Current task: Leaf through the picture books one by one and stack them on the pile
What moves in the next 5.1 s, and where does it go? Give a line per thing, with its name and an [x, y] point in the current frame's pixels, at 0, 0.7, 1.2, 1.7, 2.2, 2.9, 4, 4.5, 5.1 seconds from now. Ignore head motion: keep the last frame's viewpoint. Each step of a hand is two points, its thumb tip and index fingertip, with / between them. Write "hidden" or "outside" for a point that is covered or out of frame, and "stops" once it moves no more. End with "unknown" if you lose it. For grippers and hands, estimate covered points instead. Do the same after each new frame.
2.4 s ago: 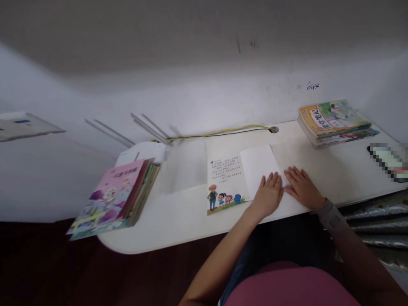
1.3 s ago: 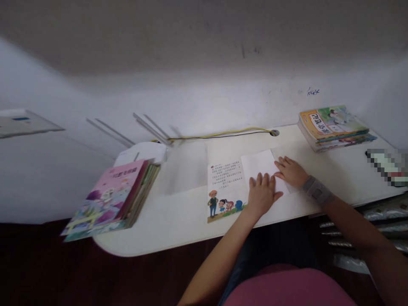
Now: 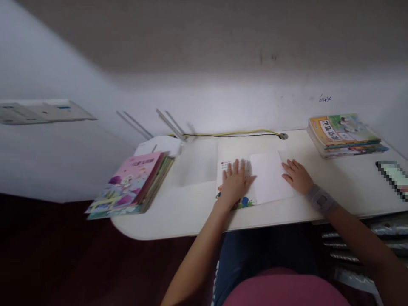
yellow picture book: [254, 181] [256, 181] [259, 180] [259, 178] [259, 178] [261, 178] [269, 176] [272, 177] [290, 175]
clear plastic book cover: hidden hidden hidden [223, 167] [226, 165] [226, 168] [230, 169] [231, 174] [269, 162]
left hand: [254, 177]/[243, 162] [243, 190]/[239, 180] [241, 189]/[239, 178] [239, 189]/[233, 174] [241, 191]/[233, 174] [242, 191]/[233, 175] [234, 189]/[239, 180] [229, 191]/[224, 191] [268, 159]/[264, 165]
right hand: [284, 175]/[283, 165] [281, 182]/[281, 168] [283, 180]/[283, 169] [264, 194]/[264, 178] [265, 195]/[265, 178] [271, 195]/[270, 178] [261, 208]/[257, 190] [267, 204]/[261, 191] [304, 167]/[290, 162]

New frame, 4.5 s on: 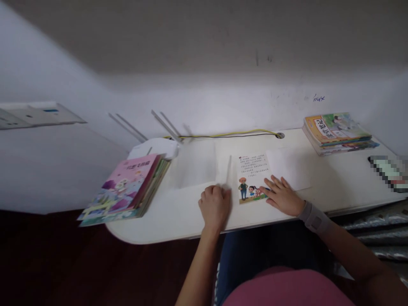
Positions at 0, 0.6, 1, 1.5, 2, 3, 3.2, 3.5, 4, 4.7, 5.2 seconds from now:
yellow picture book: [270, 175] [288, 172] [289, 175] [290, 174] [286, 175] [284, 177] [283, 178] [284, 179] [285, 181] [283, 181] [279, 184]
clear plastic book cover: [229, 174] [267, 160] [246, 178] [249, 177] [247, 177] [242, 177] [241, 177] [242, 177] [242, 179] [240, 184] [239, 187]
left hand: [228, 190]/[223, 191] [267, 156]/[263, 162] [220, 189]/[217, 182] [282, 201]/[272, 182] [263, 195]/[258, 180] [260, 194]/[245, 180] [260, 194]/[245, 181] [260, 194]/[246, 180] [260, 194]/[246, 180] [234, 193]/[224, 182] [224, 195]/[223, 184]
right hand: [267, 201]/[260, 189] [301, 163]/[287, 159] [303, 178]/[301, 168] [312, 178]/[306, 170] [263, 179]/[259, 163] [264, 164]/[265, 151] [263, 166]/[264, 155] [264, 168]/[266, 159] [264, 170]/[266, 163] [262, 171]/[266, 158] [260, 198]/[265, 173]

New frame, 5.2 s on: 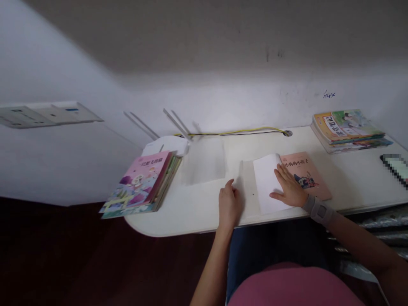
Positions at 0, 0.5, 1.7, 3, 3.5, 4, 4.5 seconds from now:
yellow picture book: [288, 181] [284, 179] [274, 184] [282, 187] [280, 187] [276, 180] [274, 180]
clear plastic book cover: [247, 184] [244, 186] [242, 198] [287, 177] [282, 180] [276, 172] [273, 173]
left hand: [234, 191]/[233, 180] [234, 191]/[232, 180] [232, 189]/[233, 201] [284, 185]/[272, 167] [266, 165]/[259, 164] [255, 156]/[255, 157] [249, 158]/[250, 154]
right hand: [269, 195]/[273, 170] [272, 175]/[273, 160] [261, 208]/[257, 190] [304, 184]/[321, 168] [308, 184]/[313, 172] [301, 166]/[299, 158] [292, 159]/[289, 152]

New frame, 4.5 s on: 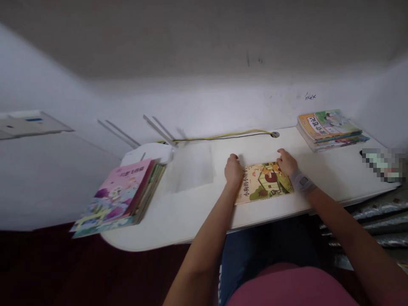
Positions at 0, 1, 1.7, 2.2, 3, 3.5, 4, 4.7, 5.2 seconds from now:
yellow picture book: [264, 182] [264, 183] [262, 181] [262, 181] [263, 183] [263, 185] [264, 187] [267, 136] [323, 120]
clear plastic book cover: [263, 175] [264, 181] [262, 179] [262, 181] [264, 183] [263, 185] [264, 187] [266, 137] [322, 121]
left hand: [237, 162]/[238, 157] [246, 176]/[238, 167] [242, 170]/[241, 164] [238, 166]/[236, 175] [247, 170]/[249, 170] [244, 165]/[239, 173] [225, 192]/[228, 192] [244, 146]/[245, 139] [310, 111]/[310, 114]
right hand: [280, 160]/[277, 153] [272, 174]/[269, 163] [272, 169]/[270, 160] [275, 158]/[278, 163] [274, 174]/[274, 162] [278, 174]/[279, 161] [277, 175]/[279, 162] [287, 160]/[283, 154] [285, 161]/[282, 158]

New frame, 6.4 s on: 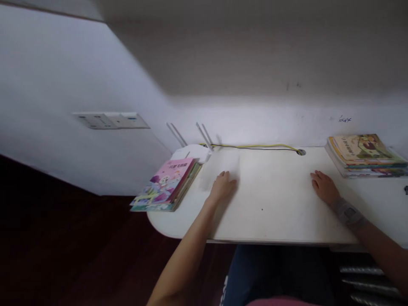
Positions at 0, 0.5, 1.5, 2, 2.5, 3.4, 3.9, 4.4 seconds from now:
pink picture book: [163, 182] [163, 182] [163, 182] [173, 182] [213, 185] [299, 192] [264, 192] [267, 193]
clear plastic book cover: hidden [265, 181] [264, 198] [264, 198] [264, 198] [264, 198] [237, 190] [237, 193]
right hand: [314, 181]/[311, 174] [267, 202]/[281, 177] [304, 211]/[301, 196] [306, 213]/[304, 200] [306, 212]/[303, 199] [312, 202]/[309, 191] [251, 210]/[250, 204] [251, 208]/[252, 208]

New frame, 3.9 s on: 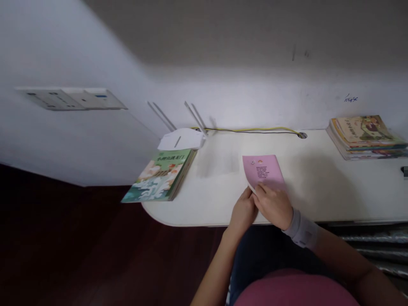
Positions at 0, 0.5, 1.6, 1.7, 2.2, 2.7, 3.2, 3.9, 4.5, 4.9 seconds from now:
pink picture book: [265, 177] [267, 177] [260, 182] [261, 182] [277, 180] [272, 182] [272, 184] [274, 185] [278, 187] [279, 185]
clear plastic book cover: [241, 176] [240, 178] [235, 185] [236, 184] [245, 186] [245, 186] [245, 186] [248, 193] [247, 191] [248, 189]
left hand: [257, 201]/[263, 190] [233, 205]/[241, 191] [233, 203]/[238, 191] [231, 203]/[235, 189] [311, 195]/[310, 177] [307, 199]/[306, 185] [307, 199]/[308, 187] [311, 198]/[311, 185] [315, 203]/[311, 186] [279, 190]/[278, 175]
right hand: [256, 195]/[254, 189] [255, 193]/[255, 193] [256, 207]/[252, 196] [259, 201]/[254, 198] [311, 193]/[305, 182] [313, 196]/[310, 184] [315, 195]/[310, 182] [319, 195]/[311, 183] [315, 195]/[311, 183] [311, 196]/[307, 184]

